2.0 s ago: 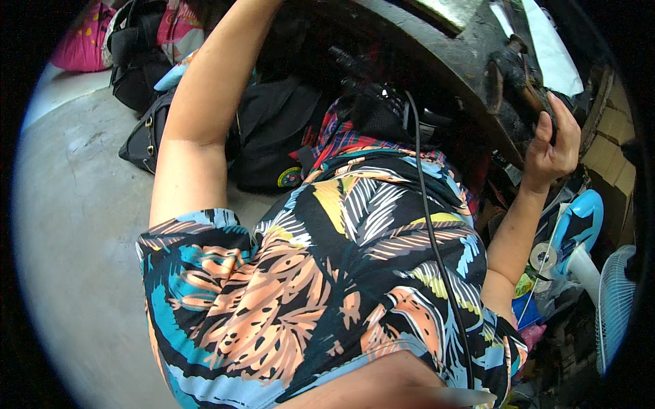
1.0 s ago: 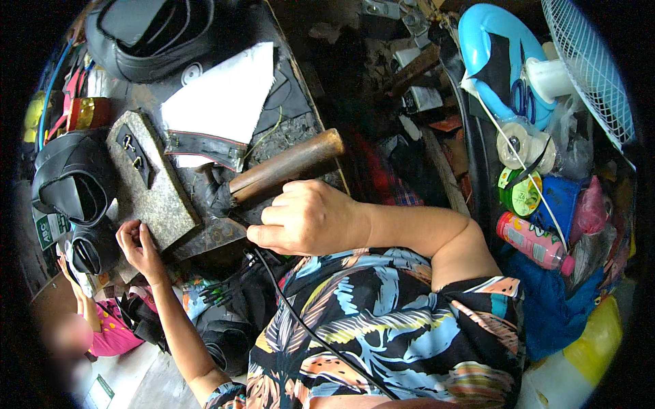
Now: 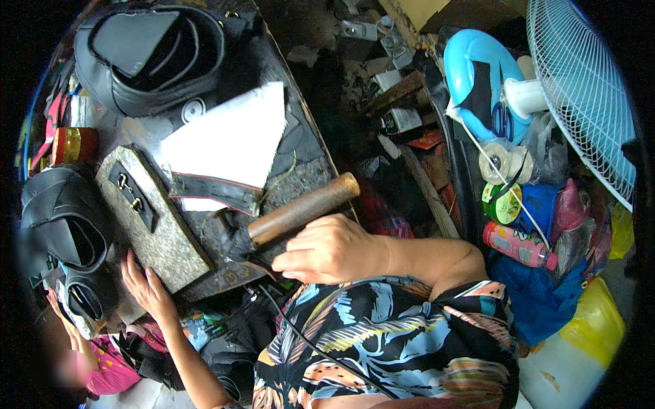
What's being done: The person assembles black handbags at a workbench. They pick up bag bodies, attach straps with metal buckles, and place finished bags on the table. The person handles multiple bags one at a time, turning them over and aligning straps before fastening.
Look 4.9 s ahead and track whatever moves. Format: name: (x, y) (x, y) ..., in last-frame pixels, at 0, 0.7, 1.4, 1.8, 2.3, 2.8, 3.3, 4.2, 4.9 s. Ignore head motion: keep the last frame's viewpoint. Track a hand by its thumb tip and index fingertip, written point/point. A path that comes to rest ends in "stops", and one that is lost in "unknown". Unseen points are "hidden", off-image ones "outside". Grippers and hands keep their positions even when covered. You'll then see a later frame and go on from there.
stack of black leather shoe uppers: (149, 59) (149, 59) (130, 63) (144, 52) outside (137, 19) (108, 100) (161, 95) (161, 95)
black strap with metal buckle: (132, 195) (132, 195) (132, 195) (132, 195) (132, 195) (132, 195) (132, 195) (113, 160) (110, 163)
black strap with metal buckle: (215, 192) (215, 192) (215, 192) (215, 192) (215, 192) (215, 192) (215, 192) (215, 192) (203, 214)
left hand: (146, 268)/(128, 252) (158, 244)/(140, 230) (162, 232)/(141, 220) (160, 232)/(140, 219) (160, 236)/(141, 223) (160, 237)/(140, 224) (161, 235)/(141, 225) (160, 237)/(141, 227) (155, 238)/(139, 228)
right hand: (291, 277)/(288, 266) (285, 252)/(280, 237) (208, 80)/(178, 32) (201, 39)/(183, 14) unknown

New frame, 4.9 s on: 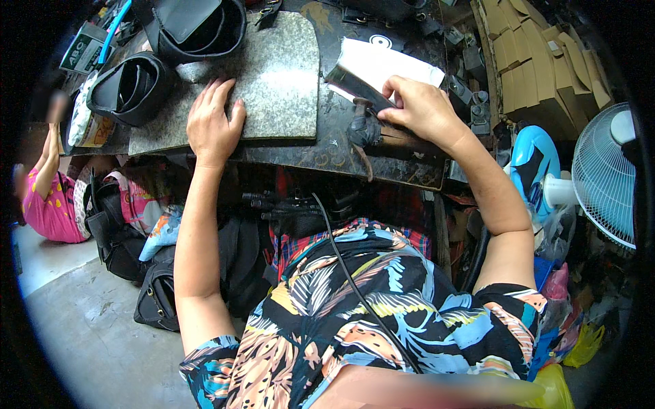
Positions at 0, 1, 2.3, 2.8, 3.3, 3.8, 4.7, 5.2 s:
stack of black leather shoe uppers: (387, 7) (387, 7) outside outside outside outside stops
black leather shoe upper: hidden hidden hidden hidden outside (307, 77) (287, 91) (282, 89)
black leather shoe upper: hidden hidden hidden hidden hidden outside (332, 72) (355, 90)
black strap with metal buckle: (361, 90) (396, 79) (344, 83) (344, 83) (344, 83) (344, 83) hidden hidden
left hand: (237, 99)/(230, 80) (230, 103)/(223, 83) (257, 97)/(254, 71) (235, 48)/(238, 19) (251, 94)/(242, 59) (283, 102)/(276, 66) (245, 83)/(241, 68) (292, 156)/(279, 126)
right hand: (382, 106)/(392, 93) (408, 76)/(408, 66) (399, 11)/outside (403, 5)/outside (366, 75)/(373, 36) (385, 3)/outside (441, 115)/(451, 90) (436, 137)/(442, 110)

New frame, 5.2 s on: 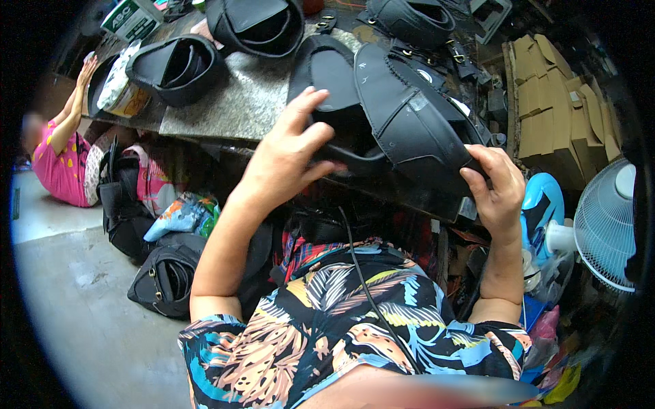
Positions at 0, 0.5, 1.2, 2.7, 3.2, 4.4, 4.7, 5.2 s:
stack of black leather shoe uppers: (411, 18) (411, 18) (411, 18) (411, 18) (408, 15) outside (416, 13) (430, 8)
black leather shoe upper: (418, 121) (440, 98) (427, 86) (427, 86) (427, 86) hidden hidden hidden
black leather shoe upper: hidden hidden (414, 6) (321, 100) (334, 112) (330, 113) stops
left hand: (330, 166)/(325, 136) (278, 128)/(270, 112) (275, 83)/(269, 84) (294, 95)/(293, 62) (298, 92)/(297, 61) (288, 97)/(292, 64) stops
right hand: (461, 170)/(470, 148) (432, 156)/(437, 130) (427, 35)/(438, 20) (321, 173)/(323, 139) (429, 30)/(432, 15) (478, 4)/outside (419, 7)/outside (437, 0)/outside

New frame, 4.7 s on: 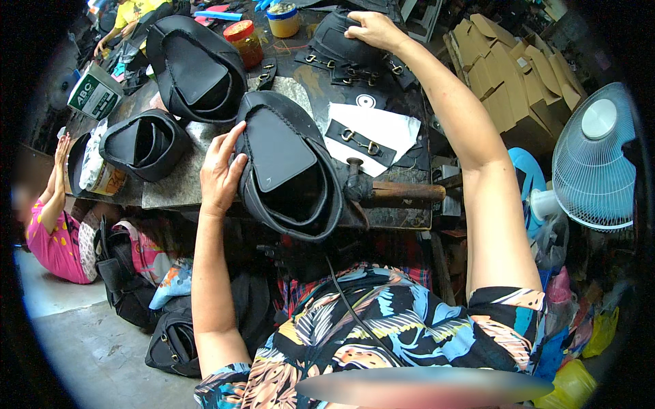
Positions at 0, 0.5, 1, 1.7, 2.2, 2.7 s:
stack of black leather shoe uppers: (346, 39) (353, 33) (329, 41) (317, 42) stops
black strap with metal buckle: (399, 72) (399, 72) (399, 72) (390, 58) (412, 44) (225, 31)
left hand: (247, 154)/(242, 124) (246, 154)/(241, 123) (246, 154)/(240, 123) (254, 154)/(247, 123) (260, 150)/(252, 120) (261, 150)/(252, 119)
right hand: (348, 31)/(350, 21) (360, 21)/(369, 16) (336, 25)/(331, 16) (393, 68)/(405, 53) (408, 50)/(417, 48) (267, 29)/(266, 23)

